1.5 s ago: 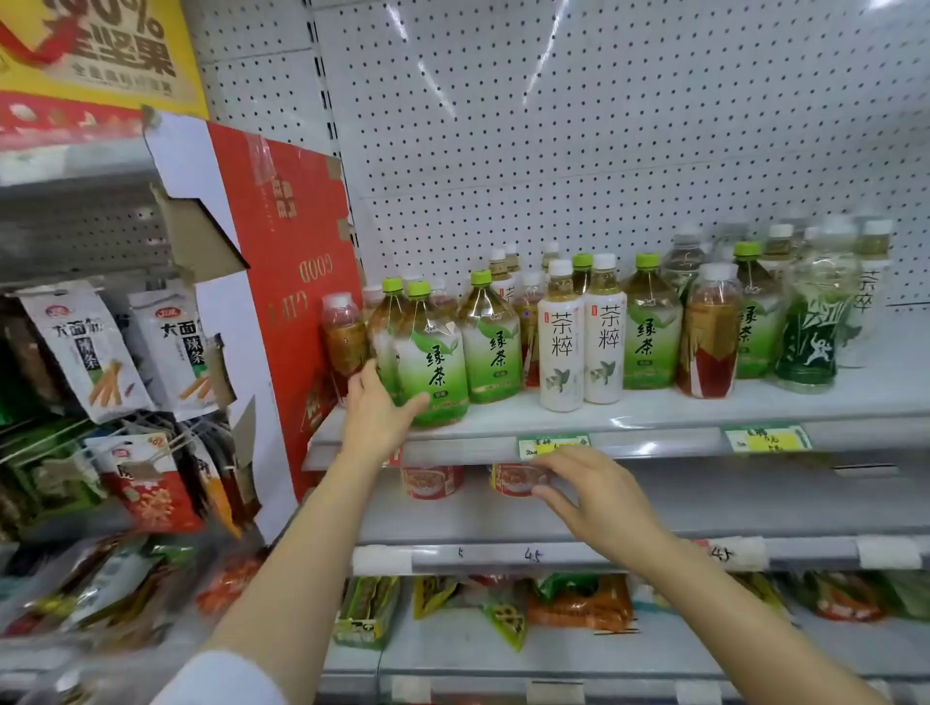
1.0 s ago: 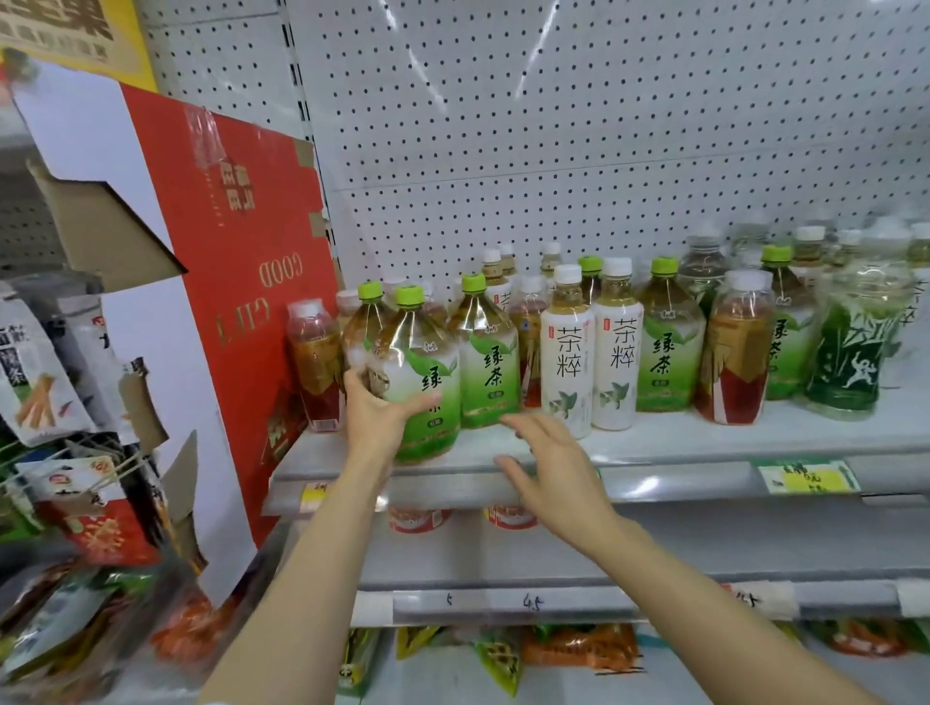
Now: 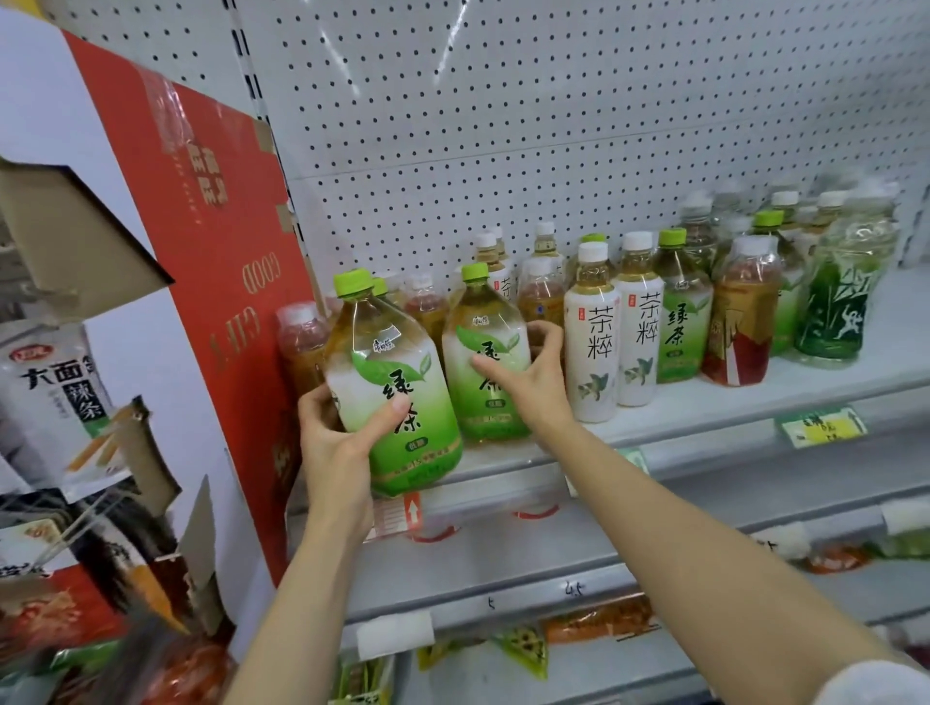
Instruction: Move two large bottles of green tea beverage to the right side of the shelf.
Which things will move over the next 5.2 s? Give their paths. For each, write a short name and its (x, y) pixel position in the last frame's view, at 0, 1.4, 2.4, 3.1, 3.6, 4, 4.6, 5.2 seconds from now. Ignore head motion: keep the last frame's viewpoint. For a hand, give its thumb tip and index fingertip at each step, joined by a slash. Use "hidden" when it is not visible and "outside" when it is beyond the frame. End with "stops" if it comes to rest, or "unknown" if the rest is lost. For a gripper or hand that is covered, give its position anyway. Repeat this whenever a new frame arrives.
large green tea bottle: (392, 390) outside outside outside outside outside stops
large green tea bottle: (487, 358) outside outside outside outside outside outside outside
left hand: (406, 404)/(355, 380) outside outside outside outside outside outside outside
right hand: (467, 358)/(522, 325) outside outside outside outside outside outside outside

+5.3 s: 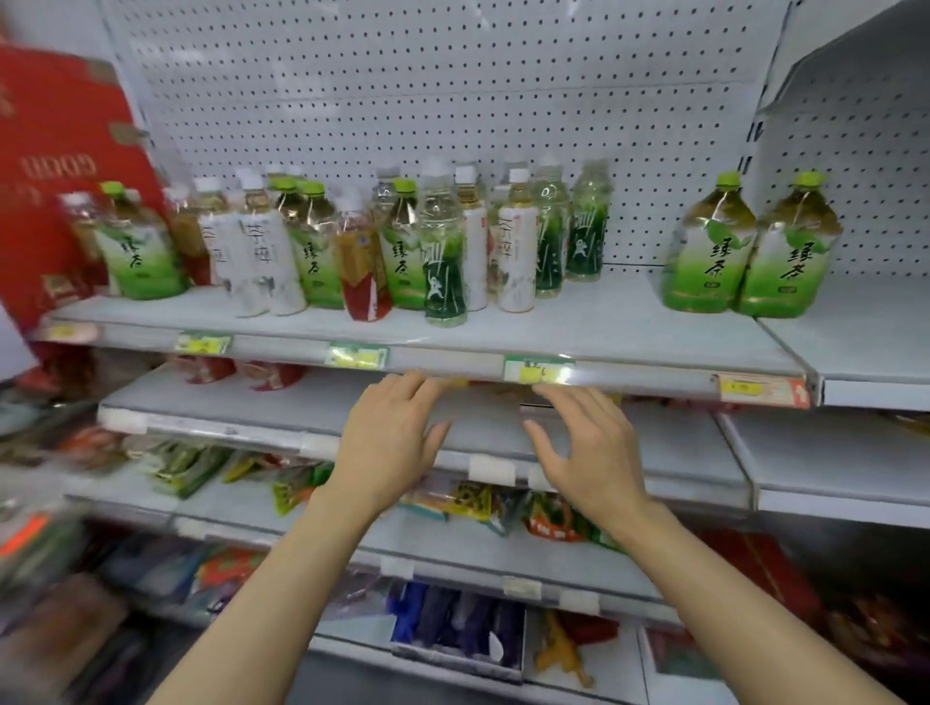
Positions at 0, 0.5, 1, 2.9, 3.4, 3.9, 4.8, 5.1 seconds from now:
large green tea bottle: (135, 247) (135, 247) (135, 247) (103, 220) (249, 290) (418, 316) (687, 263) (723, 271)
large green tea bottle: (320, 247) (320, 247) (320, 247) (259, 217) (330, 350) (502, 409) (829, 296) (882, 272)
left hand: (438, 431)/(438, 390) (242, 420)/(237, 386) (145, 318)/(134, 294) (67, 178)/(80, 158) (216, 250)/(255, 227) (407, 267)/(422, 242) (720, 225)/(679, 197) (757, 246)/(713, 218)
right hand: (534, 418)/(539, 389) (287, 393)/(299, 375) (223, 345)/(226, 332) (236, 106)/(251, 124) (348, 240)/(358, 248) (546, 291)/(543, 295) (891, 182)/(864, 192) outside/(906, 184)

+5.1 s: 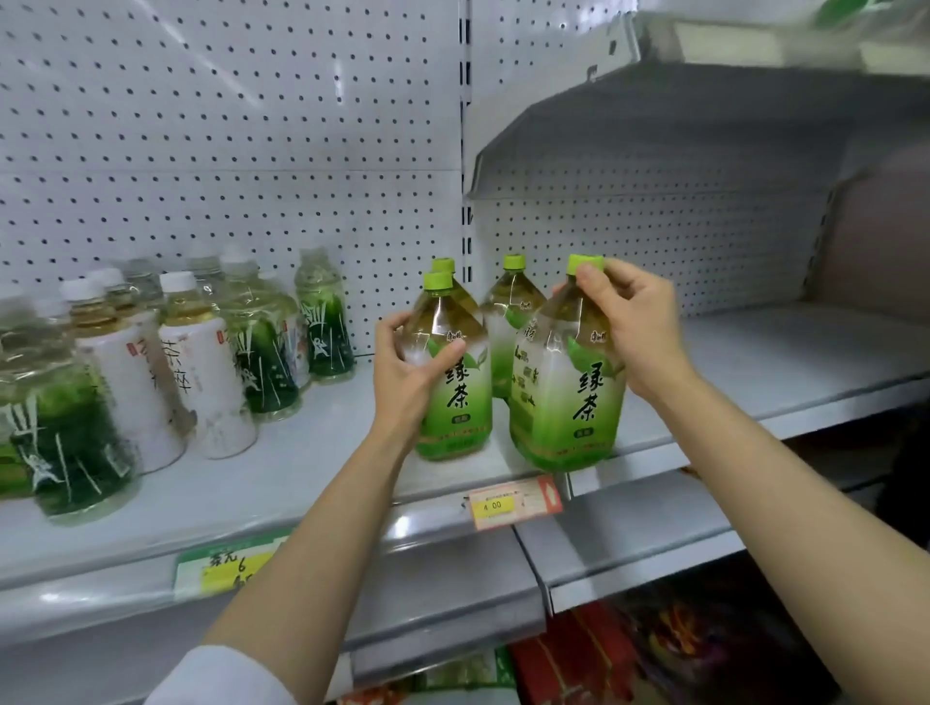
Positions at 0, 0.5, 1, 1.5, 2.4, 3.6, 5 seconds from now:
large green tea bottle: (446, 372) (454, 367) (457, 359) (460, 356) (441, 336) stops
large green tea bottle: (568, 372) (539, 350) (538, 350) (536, 348) (523, 315) stops
left hand: (466, 345)/(421, 316) (474, 396)/(412, 315) (475, 386)/(413, 313) (480, 384)/(411, 307) outside outside outside
right hand: (579, 269)/(565, 279) (539, 275)/(532, 275) (528, 371)/(546, 287) (522, 368)/(563, 295) (74, 590)/(122, 539) outside outside

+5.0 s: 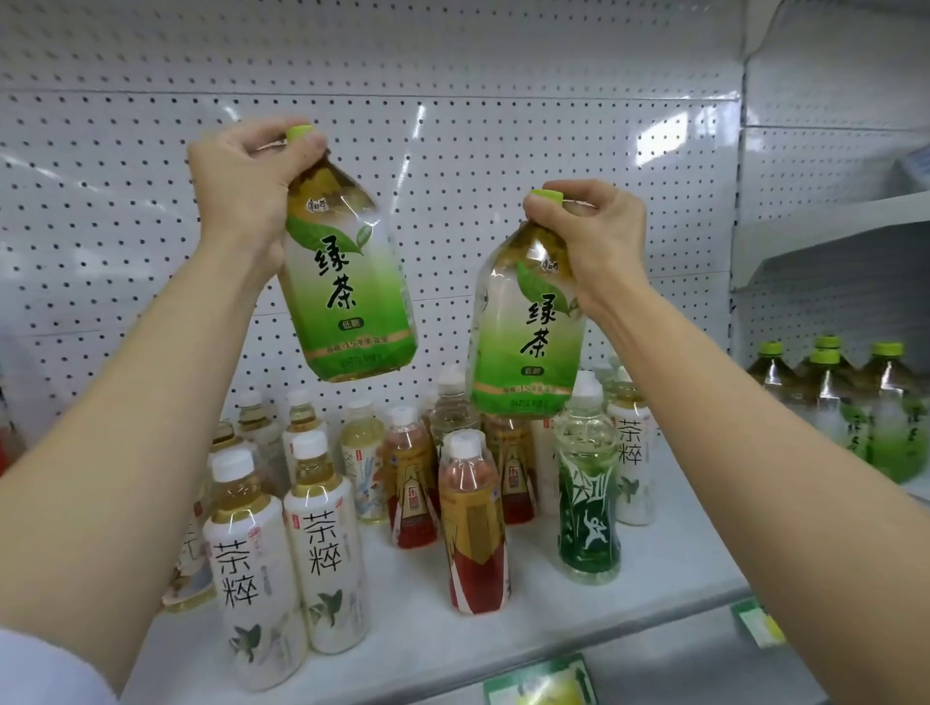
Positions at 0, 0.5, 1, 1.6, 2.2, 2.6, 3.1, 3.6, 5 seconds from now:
large green tea bottle: (343, 269) (575, 376) (890, 477) (912, 439) outside outside outside (927, 433) outside
large green tea bottle: (527, 317) (758, 392) outside outside outside outside outside outside outside
left hand: (327, 148)/(311, 130) (582, 235)/(560, 218) (825, 333)/(806, 316) (861, 347)/(842, 330) (887, 361)/(863, 346) (921, 391)/(846, 358) (917, 476)/(800, 421) (901, 469)/(790, 420) (724, 544)/(686, 487)
right hand: (523, 204)/(541, 196) (716, 243)/(723, 233) outside outside outside outside outside/(909, 426) (922, 478)/(897, 423) (856, 556)/(842, 519)

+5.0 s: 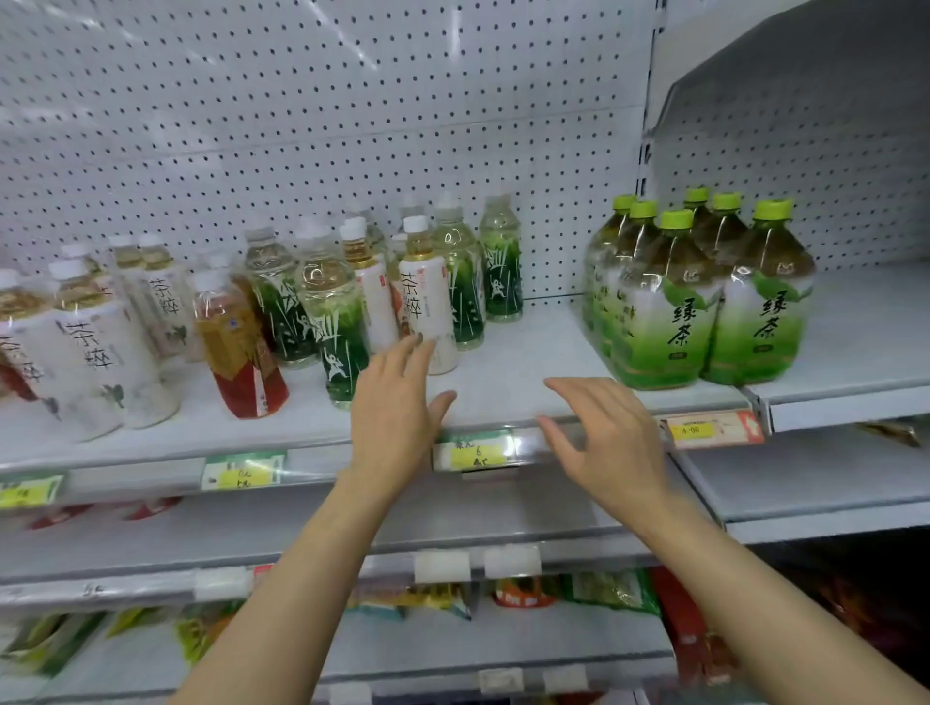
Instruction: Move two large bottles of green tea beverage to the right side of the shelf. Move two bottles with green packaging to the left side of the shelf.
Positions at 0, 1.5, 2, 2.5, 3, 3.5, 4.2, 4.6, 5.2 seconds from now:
clear bottle with dark green label: (334, 317) (280, 340) (102, 420) outside outside outside outside stops
clear bottle with dark green label: (459, 276) (492, 254) (339, 320) (23, 408) outside outside outside outside outside
left hand: (448, 392)/(423, 339) (294, 320)/(246, 293) (119, 391)/(52, 359) outside outside outside outside outside outside
right hand: (543, 412)/(552, 380) (487, 246)/(509, 226) (335, 306)/(384, 274) (19, 410)/(75, 348) outside outside outside outside outside

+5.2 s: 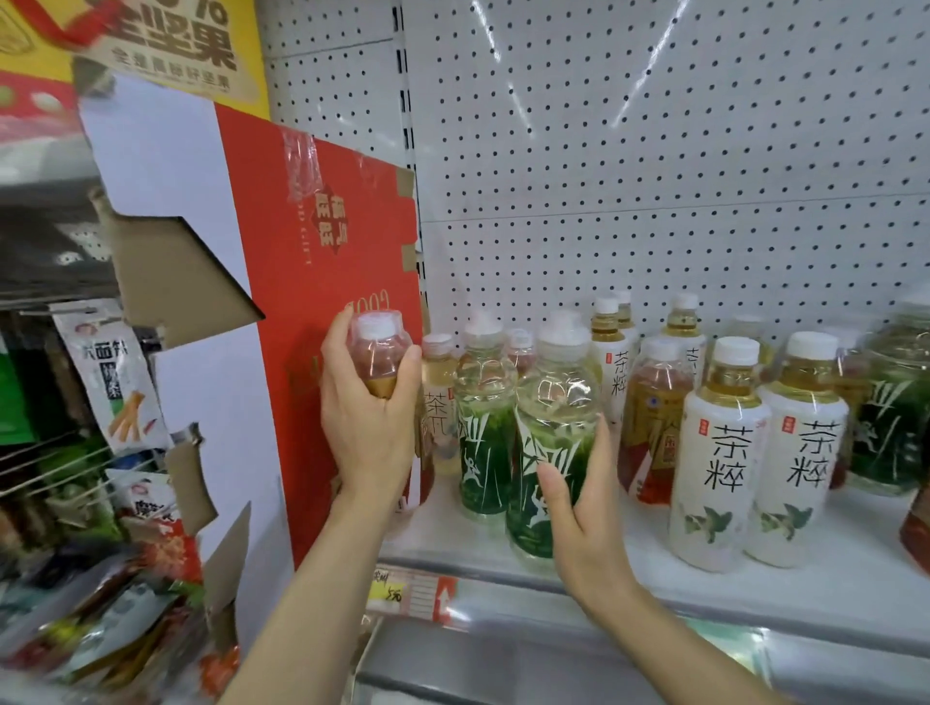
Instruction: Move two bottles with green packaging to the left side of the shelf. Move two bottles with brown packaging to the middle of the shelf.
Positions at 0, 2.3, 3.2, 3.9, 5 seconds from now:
clear bottle with dark green label: (554, 440) (404, 417) (404, 417) (404, 417) hidden
brown and red drink bottle: (387, 414) (415, 569) (882, 638) (885, 492) (907, 480)
brown and red drink bottle: (520, 360) (554, 399) outside outside outside
left hand: (410, 345)/(347, 308) (435, 479)/(392, 434) outside/(879, 467) outside/(889, 374) outside
right hand: (540, 462)/(590, 405) (533, 345)/(571, 315) outside outside outside

